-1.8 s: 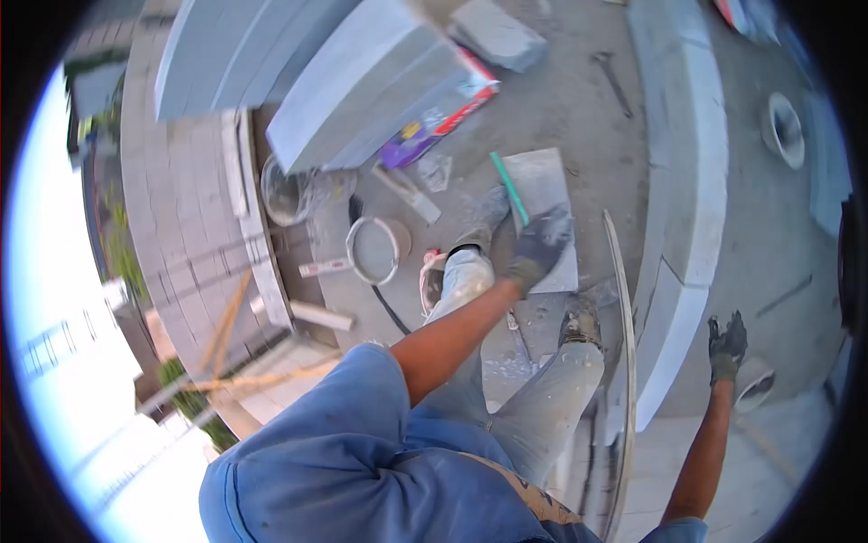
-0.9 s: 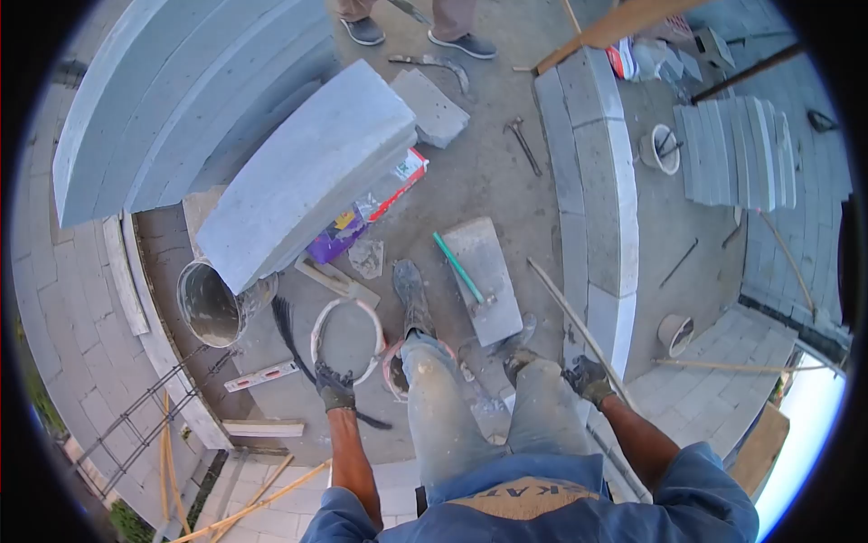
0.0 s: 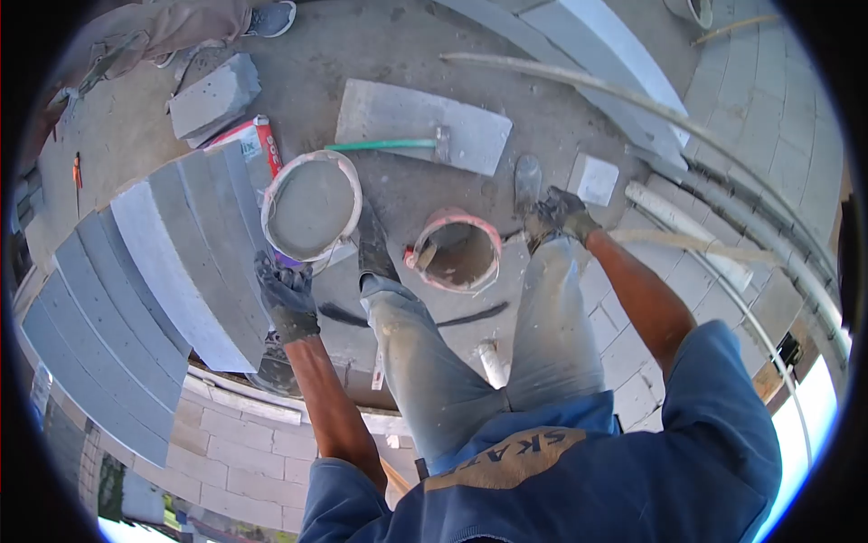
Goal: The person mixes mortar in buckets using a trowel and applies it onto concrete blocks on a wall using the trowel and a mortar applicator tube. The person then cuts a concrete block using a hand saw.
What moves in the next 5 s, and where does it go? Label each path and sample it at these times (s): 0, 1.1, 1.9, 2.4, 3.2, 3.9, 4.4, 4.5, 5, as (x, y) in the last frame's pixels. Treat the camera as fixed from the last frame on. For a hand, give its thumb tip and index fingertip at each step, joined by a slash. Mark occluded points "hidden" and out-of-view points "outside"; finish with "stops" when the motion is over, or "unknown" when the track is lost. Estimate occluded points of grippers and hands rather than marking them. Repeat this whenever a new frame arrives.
white mortar bucket: (312, 206) (333, 247) (333, 238) (326, 243) (358, 245) (333, 236) (327, 235) (321, 240) (339, 244)
wooden-handled trowel: (429, 254) (397, 293) (358, 241) (342, 253) (435, 284) (363, 204) (340, 246) (334, 250) (377, 281)
left hand: (261, 257)/(269, 261) (314, 252)/(313, 239) (309, 241)/(318, 236) (299, 247)/(307, 237) (302, 245)/(311, 234) (314, 242)/(317, 232) (307, 245)/(314, 235) stops
right hand: (546, 205)/(544, 202) (452, 303)/(448, 290) (379, 239)/(385, 227) (378, 249)/(377, 238) (464, 281)/(455, 290) (384, 206)/(377, 193) (372, 241)/(373, 232) (369, 245)/(369, 238) (423, 286)/(421, 276)

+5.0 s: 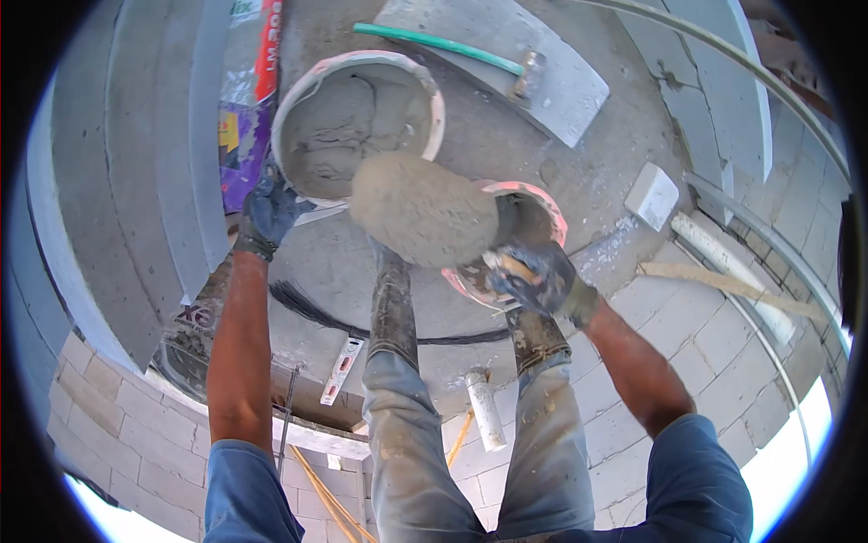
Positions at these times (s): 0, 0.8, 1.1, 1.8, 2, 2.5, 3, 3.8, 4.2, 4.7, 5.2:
white mortar bucket: (358, 128) (359, 129) (361, 126) (350, 123) (344, 122) (363, 124) (364, 122) (365, 122) (340, 128) (362, 127) (363, 128)
wooden-handled trowel: (450, 227) (525, 262) (404, 72) (371, 159) (358, 149) (507, 275) (529, 275) (407, 131) (356, 156) (453, 228) (524, 259)
left hand: (271, 168)/(292, 155) (268, 167)/(283, 150) (286, 161)/(293, 145) (275, 142)/(286, 134) (264, 149)/(286, 136) (272, 148)/(287, 134) (277, 145)/(291, 128) (299, 156)/(309, 146) (267, 164)/(283, 141) (279, 165)/(302, 151) (280, 164)/(307, 150)
right hand: (501, 275)/(495, 255) (559, 323)/(573, 294) (470, 125)/(455, 95) (398, 188)/(407, 172) (397, 186)/(408, 172) (544, 327)/(545, 293) (544, 321)/(555, 302) (420, 148)/(422, 132) (399, 174)/(407, 163) (519, 287)/(514, 254) (537, 302)/(548, 283)

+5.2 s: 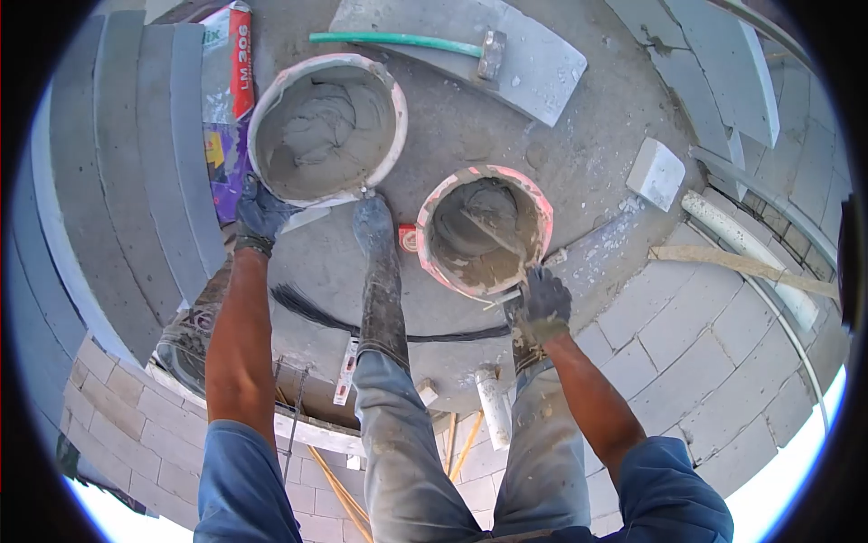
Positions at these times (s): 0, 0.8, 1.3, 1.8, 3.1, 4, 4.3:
white mortar bucket: (327, 130) (338, 143) (348, 158) (338, 165) (328, 159) (303, 147) (309, 138)
wooden-handled trowel: (507, 247) (361, 75) (378, 175) (337, 188) (370, 144) (328, 136) (356, 155)
left hand: (251, 173)/(277, 157) (311, 218)/(310, 203) (354, 245)/(331, 227) (314, 243)/(317, 229) (308, 235)/(309, 215) (296, 206)/(277, 191) (307, 194)/(275, 173)
right hand: (524, 293)/(535, 272) (387, 93)/(389, 83) (406, 177)/(405, 163) (396, 191)/(393, 176) (408, 188)/(417, 180) (355, 141)/(353, 129) (372, 149)/(379, 140)

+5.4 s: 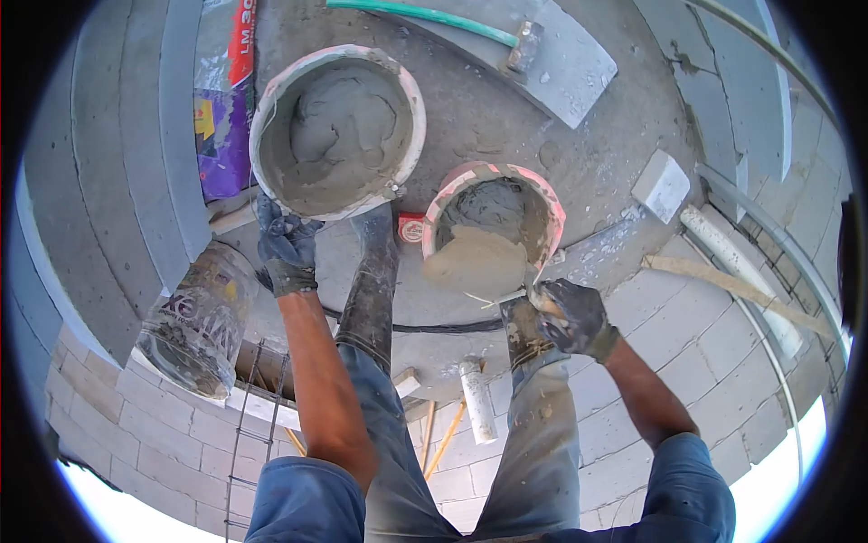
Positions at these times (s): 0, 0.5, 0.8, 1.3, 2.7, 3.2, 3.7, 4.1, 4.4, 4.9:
white mortar bucket: (338, 132) (344, 130) (353, 128) (364, 126) (335, 133) (334, 159) hidden hidden hidden hidden
wooden-handled trowel: (495, 271) (515, 260) (407, 147) (341, 187) (518, 237) (514, 274) (514, 274) hidden hidden hidden
left hand: (287, 221)/(272, 186) (288, 213)/(270, 182) (264, 202)/(267, 179) (261, 201)/(268, 179) (294, 221)/(288, 194) (188, 163)/(257, 121) unknown
right hand: (538, 319)/(539, 287) (537, 318)/(550, 295) (482, 201)/(473, 168) (351, 198)/(369, 211) (530, 291)/(533, 269) (577, 363)/(588, 323) unknown

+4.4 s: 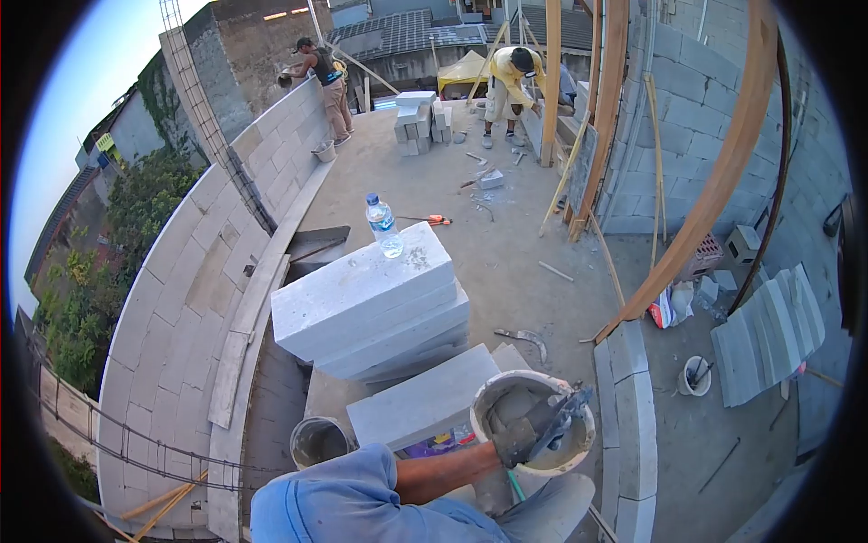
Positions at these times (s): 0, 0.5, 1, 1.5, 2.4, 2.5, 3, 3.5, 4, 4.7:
white mortar bucket: (532, 422) (554, 333) (552, 242) (506, 209) (486, 176) (491, 176) (510, 185) (509, 187) (509, 187) hidden
left hand: (553, 418)/(566, 406) (558, 267)/(550, 266) (541, 179)/(529, 182) (479, 145)/(487, 158) (480, 153)/(483, 157) (485, 155)/(488, 158) (506, 166)/(509, 168) (494, 157)/(493, 163) (505, 140)/(505, 145) (585, 234)/(583, 244)
right hand: (555, 487)/(557, 485) (574, 509)/(575, 512) (661, 416)/(659, 424) (634, 328)/(633, 334) (562, 187)/(561, 191) (560, 183)/(559, 187) (531, 184)/(528, 187) (523, 167)/(520, 170) (479, 208)/(478, 213) (492, 230)/(493, 234)

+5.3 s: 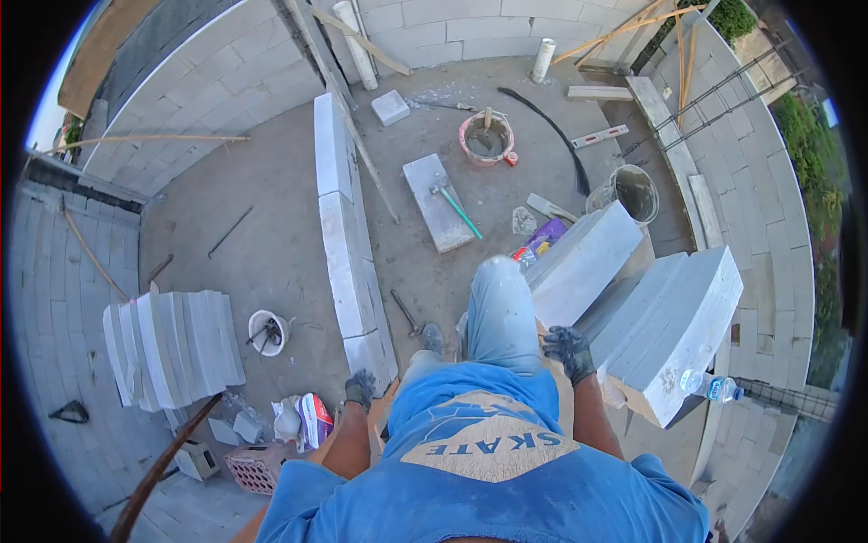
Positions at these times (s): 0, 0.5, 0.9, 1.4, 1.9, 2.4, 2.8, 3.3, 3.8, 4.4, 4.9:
pink mortar bucket: (487, 138) (487, 138) (487, 138) (487, 138) (487, 138) (487, 138) (486, 139) (485, 141) (484, 142) (483, 145) (483, 156)
wooden-handled trowel: (487, 126) (487, 126) (487, 126) (485, 123) (486, 173) (489, 175) (471, 193) (479, 202) (467, 197) (505, 164) (467, 182)
left hand: (363, 369)/(369, 366) (380, 252)/(384, 254) (386, 114)/(386, 118) (418, 93)/(421, 96) (435, 130)/(437, 137) (446, 133)/(454, 133) (475, 118)/(474, 117) (472, 120)/(471, 118) (471, 121)/(470, 119) (465, 125)/(461, 130) (453, 139)/(454, 142)
right hand: (561, 329)/(552, 329) (542, 157)/(540, 162) (528, 112)/(532, 116) (484, 90)/(490, 92) (485, 139)/(490, 144) (484, 148)/(489, 151) (488, 175)/(492, 175) (498, 178)/(503, 176) (486, 181)/(489, 181) (504, 142)/(506, 142) (464, 145)/(466, 149)

